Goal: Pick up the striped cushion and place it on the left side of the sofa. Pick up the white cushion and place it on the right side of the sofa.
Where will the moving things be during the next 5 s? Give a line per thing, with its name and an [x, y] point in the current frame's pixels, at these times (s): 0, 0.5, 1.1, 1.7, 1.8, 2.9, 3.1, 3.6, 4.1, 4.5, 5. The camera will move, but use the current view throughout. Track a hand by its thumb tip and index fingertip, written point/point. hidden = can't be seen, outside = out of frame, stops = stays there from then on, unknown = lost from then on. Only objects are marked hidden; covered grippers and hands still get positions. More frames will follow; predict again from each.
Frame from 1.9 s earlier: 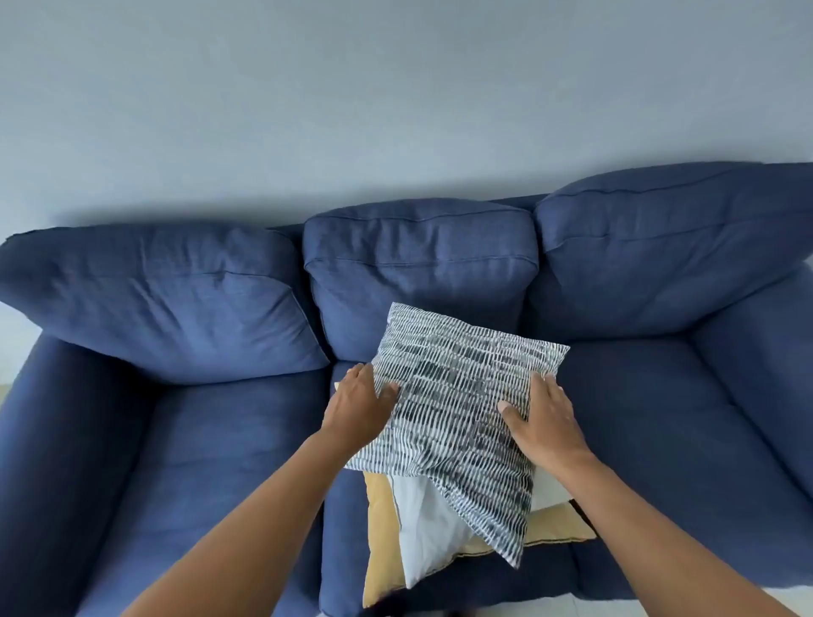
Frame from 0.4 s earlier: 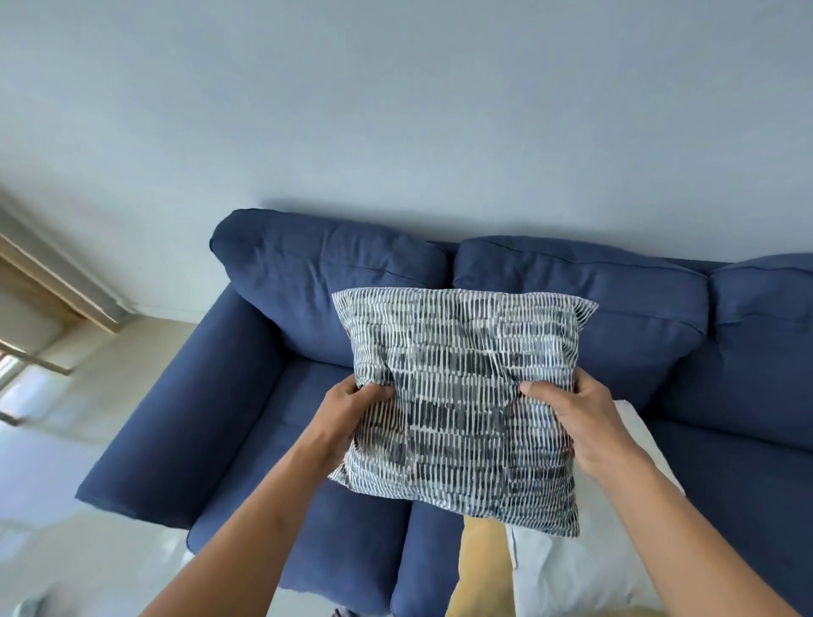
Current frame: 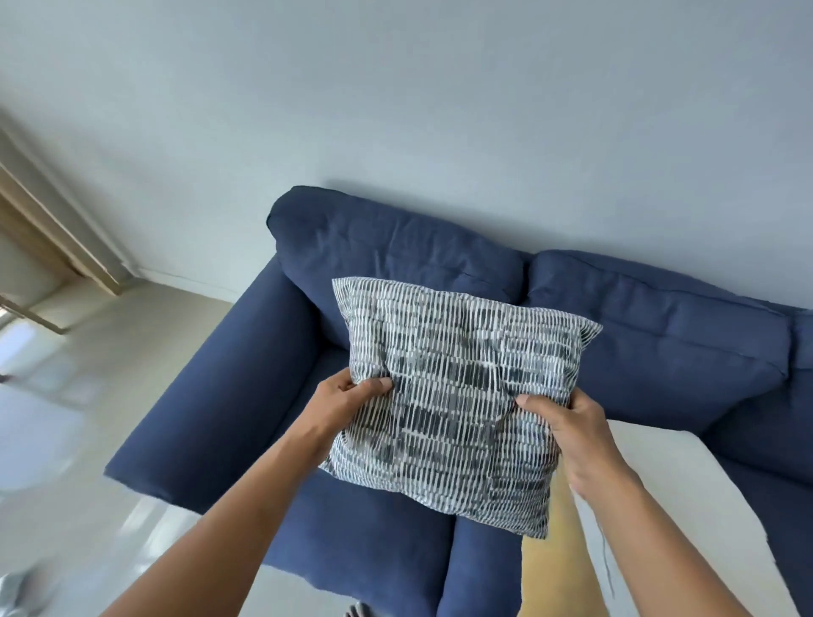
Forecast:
black and white striped cushion: [453, 397] [382, 376] [368, 340] [372, 337] [371, 338] [365, 342] stops
left hand: [385, 388]/[384, 385] [316, 386]/[316, 376] [311, 346]/[311, 332] [332, 335]/[327, 327] [332, 335]/[324, 327] [399, 389]/[399, 356] [437, 449]/[436, 404] [557, 577]/[555, 522] [624, 522]/[608, 469] [621, 476]/[598, 432] [659, 499]/[615, 460]
right hand: [516, 401]/[524, 389] [435, 382]/[445, 371] [408, 356]/[413, 347] [402, 344]/[408, 338] [402, 344]/[411, 341] [446, 415]/[485, 402] [492, 484]/[537, 466] outside [742, 588]/[793, 566] [710, 518]/[736, 487] [743, 507]/[746, 472]

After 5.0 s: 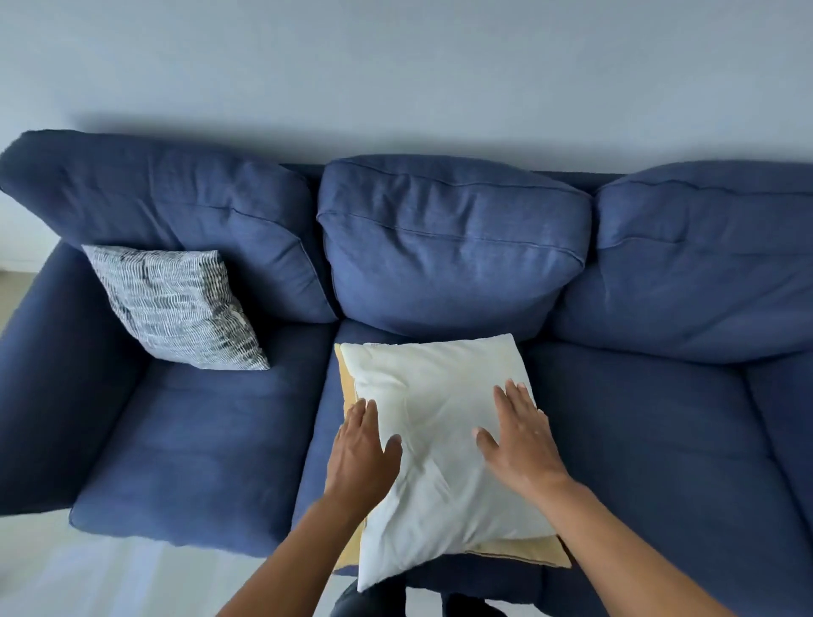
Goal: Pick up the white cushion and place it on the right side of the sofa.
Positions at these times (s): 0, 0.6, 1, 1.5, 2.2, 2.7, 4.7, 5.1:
white cushion: [442, 443] [445, 447] [442, 456] [454, 434] [508, 390] [698, 486] [784, 367] [722, 330]
left hand: [396, 429]/[367, 396] [404, 418]/[376, 412] [397, 428]/[379, 430] [395, 403]/[390, 396] [442, 383]/[436, 354] [661, 496]/[648, 456] [748, 387]/[728, 376] [700, 343]/[706, 341]
right hand: [481, 420]/[501, 380] [480, 403]/[514, 391] [473, 407]/[496, 409] [513, 390]/[516, 395] [595, 416]/[608, 395] outside outside outside

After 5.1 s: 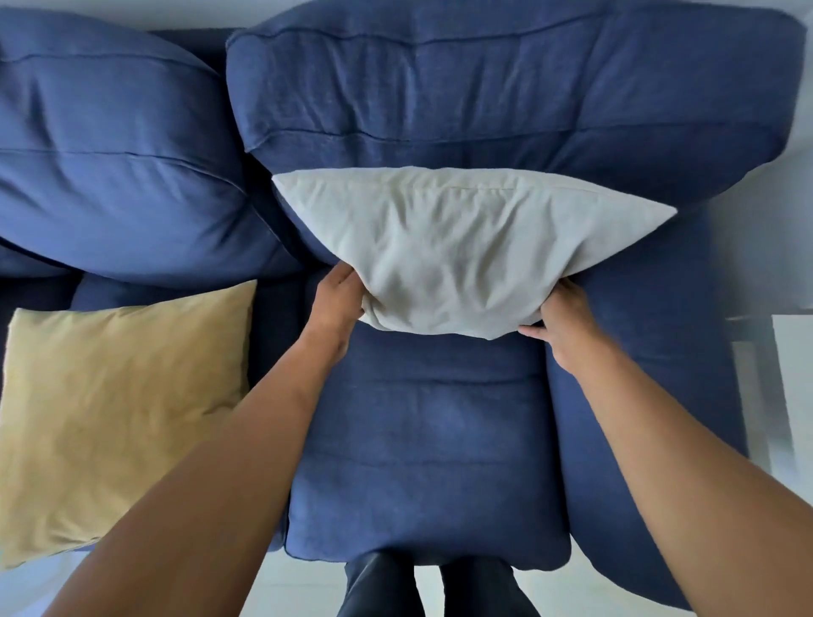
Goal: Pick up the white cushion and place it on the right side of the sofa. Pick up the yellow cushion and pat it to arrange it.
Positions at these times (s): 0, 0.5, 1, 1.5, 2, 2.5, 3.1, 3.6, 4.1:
white cushion: [460, 248] [446, 255] stops
yellow cushion: [114, 413] [114, 413] [114, 413] [114, 413] [114, 413] [114, 413] [114, 413] [125, 415] [73, 405]
left hand: [366, 279]/[381, 275] [382, 280]/[382, 276] [370, 325]/[380, 315] [340, 425]/[316, 381] [139, 597]/[121, 535] outside outside [10, 405]/[23, 408] outside
right hand: [532, 279]/[523, 268] [497, 283]/[491, 273] [512, 288]/[510, 276] [498, 392]/[512, 345] [288, 537]/[326, 443] outside/[32, 575] [20, 477]/[88, 421] [127, 368]/[205, 356] [46, 385]/[105, 374]

